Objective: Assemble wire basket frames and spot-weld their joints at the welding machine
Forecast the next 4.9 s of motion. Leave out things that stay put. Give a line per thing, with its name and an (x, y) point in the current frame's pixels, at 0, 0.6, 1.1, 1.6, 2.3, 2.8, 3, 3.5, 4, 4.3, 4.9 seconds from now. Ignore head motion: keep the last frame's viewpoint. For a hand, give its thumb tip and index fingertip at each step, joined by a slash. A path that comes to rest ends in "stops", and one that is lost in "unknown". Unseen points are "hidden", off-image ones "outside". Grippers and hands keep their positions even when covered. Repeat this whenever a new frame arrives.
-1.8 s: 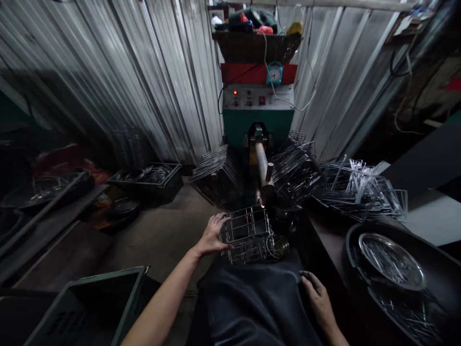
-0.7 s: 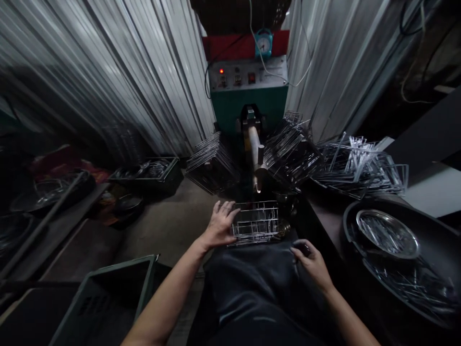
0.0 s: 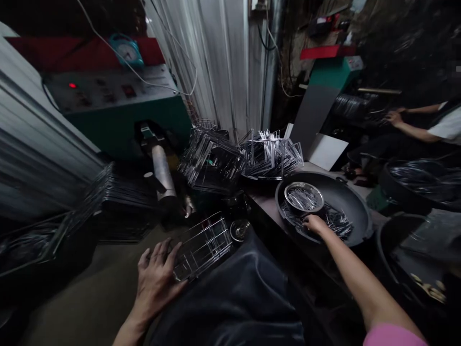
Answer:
rectangular wire basket frame: (198, 249) (202, 253) (211, 244) (207, 243) (203, 249) (194, 243) (195, 238) (193, 234) (192, 228) (190, 221) (190, 218)
short thin metal rods: hidden hidden (298, 205) (206, 242) (205, 258) hidden hidden hidden hidden hidden hidden
left hand: (182, 272)/(180, 244) (188, 276)/(182, 247) (196, 269)/(188, 241) (200, 267)/(195, 237) (195, 272)/(186, 239) (183, 263)/(175, 231) (184, 257)/(176, 226) (184, 248)/(176, 217) (182, 237)/(173, 210) (181, 228)/(171, 204) (170, 235)/(149, 219)
right hand: (306, 222)/(303, 221) (307, 224)/(305, 223) (289, 221)/(284, 219) (217, 243)/(214, 247) (216, 265)/(205, 261) (204, 247)/(200, 250) (203, 242)/(199, 245) (199, 232)/(195, 233) (200, 220)/(193, 219) (199, 210)/(194, 210) (243, 228)/(245, 226)

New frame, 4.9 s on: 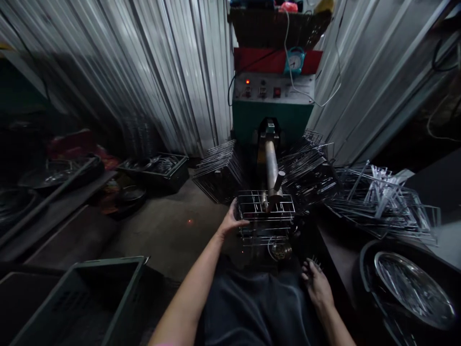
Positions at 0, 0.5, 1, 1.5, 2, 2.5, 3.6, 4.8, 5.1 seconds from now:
rectangular wire basket frame: (265, 218) (264, 241) (240, 249) (238, 249) (236, 248) (236, 237) (243, 231) (244, 224) (244, 225)
left hand: (247, 223)/(236, 198) (248, 245)/(242, 213) (261, 269)/(264, 231) (258, 265)/(264, 230) (256, 261)/(262, 227) (251, 251)/(260, 218) (257, 232)/(262, 206) (261, 221)/(262, 198) (261, 220)/(263, 198)
right hand: (308, 265)/(308, 263) (303, 290)/(299, 284) (274, 256)/(280, 259) (269, 255)/(270, 257) (267, 261)/(262, 250) (263, 248)/(259, 247) (267, 228)/(264, 228) (288, 266)/(286, 263) (293, 267)/(290, 265)

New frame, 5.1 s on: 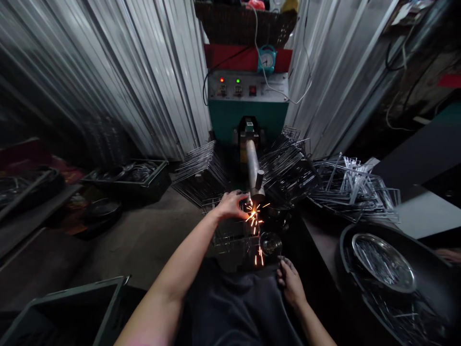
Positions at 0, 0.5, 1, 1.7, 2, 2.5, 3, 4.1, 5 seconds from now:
rectangular wire basket frame: (232, 225) (236, 223) (244, 243) (254, 248) (262, 253) (261, 255) (264, 250) (258, 248) (255, 236)
left hand: (248, 218)/(248, 196) (227, 226)/(225, 198) (230, 256)/(232, 225) (243, 257)/(243, 233) (251, 259)/(249, 233) (251, 258)/(248, 233) (258, 261)/(257, 233) (250, 262)/(250, 236) (245, 245)/(246, 218)
right hand: (282, 260)/(280, 258) (287, 278)/(286, 275) (264, 265)/(254, 255) (391, 289)/(385, 286) (387, 276)/(381, 281) (361, 283)/(361, 283) (291, 269)/(288, 264) (262, 267)/(256, 263) (256, 248)/(253, 247)

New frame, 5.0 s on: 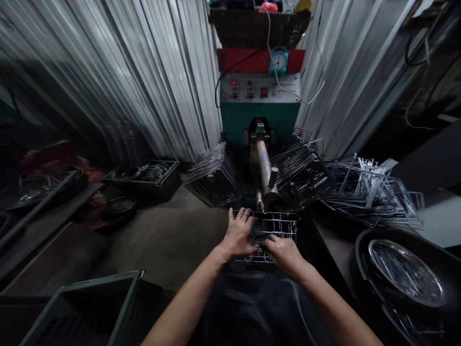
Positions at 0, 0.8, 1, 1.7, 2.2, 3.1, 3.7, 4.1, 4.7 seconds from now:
rectangular wire basket frame: (267, 237) (264, 229) (263, 231) (263, 222) (263, 221) (263, 238) (233, 247) (238, 247) (234, 244)
left hand: (257, 246)/(257, 220) (259, 226)/(257, 206) (261, 227)/(257, 205) (258, 217)/(255, 199) (260, 215)/(257, 198) (247, 237)/(239, 207) (252, 262)/(255, 227) (256, 262)/(260, 227) (251, 256)/(256, 221)
right hand: (268, 250)/(264, 249) (267, 227)/(262, 225) (270, 228)/(265, 221) (288, 231)/(284, 228) (310, 268)/(306, 264) (283, 267)/(276, 259) (266, 252)/(266, 252) (269, 256)/(265, 253) (264, 255)/(257, 247)

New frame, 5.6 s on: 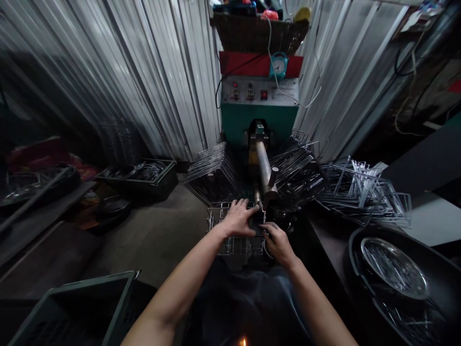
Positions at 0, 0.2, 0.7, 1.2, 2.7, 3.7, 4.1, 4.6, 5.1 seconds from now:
rectangular wire basket frame: (237, 230) (237, 228) (238, 228) (236, 223) (248, 225) (246, 242) (245, 250) (267, 248) (264, 251)
left hand: (253, 236)/(258, 207) (255, 229)/(258, 204) (254, 228)/(257, 203) (253, 228)/(258, 202) (234, 225)/(233, 197) unknown
right hand: (263, 232)/(257, 228) (263, 224)/(257, 220) (277, 259)/(273, 255) (283, 274)/(278, 263) (371, 261)/(372, 264) unknown

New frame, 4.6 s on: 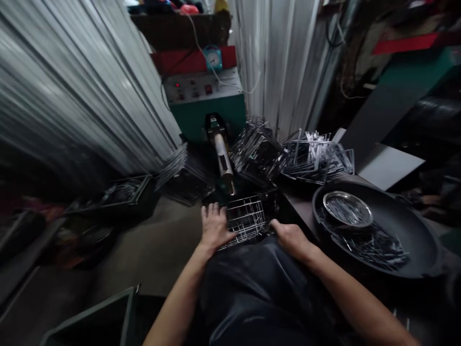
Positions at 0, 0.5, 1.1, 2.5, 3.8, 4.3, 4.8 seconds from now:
rectangular wire basket frame: (238, 222) (238, 225) (237, 222) (236, 212) (231, 201) (226, 204) (220, 224)
left hand: (235, 232)/(224, 208) (235, 233)/(229, 211) (232, 229)/(225, 206) (230, 214)/(223, 195) (227, 200)/(218, 179) (216, 206)/(207, 195) (209, 229)/(199, 206)
right hand: (278, 231)/(273, 228) (246, 226)/(243, 225) (244, 227)/(238, 226) (240, 211)/(235, 211) (248, 195)/(248, 190) (278, 224)/(277, 225) (275, 244)/(271, 242)

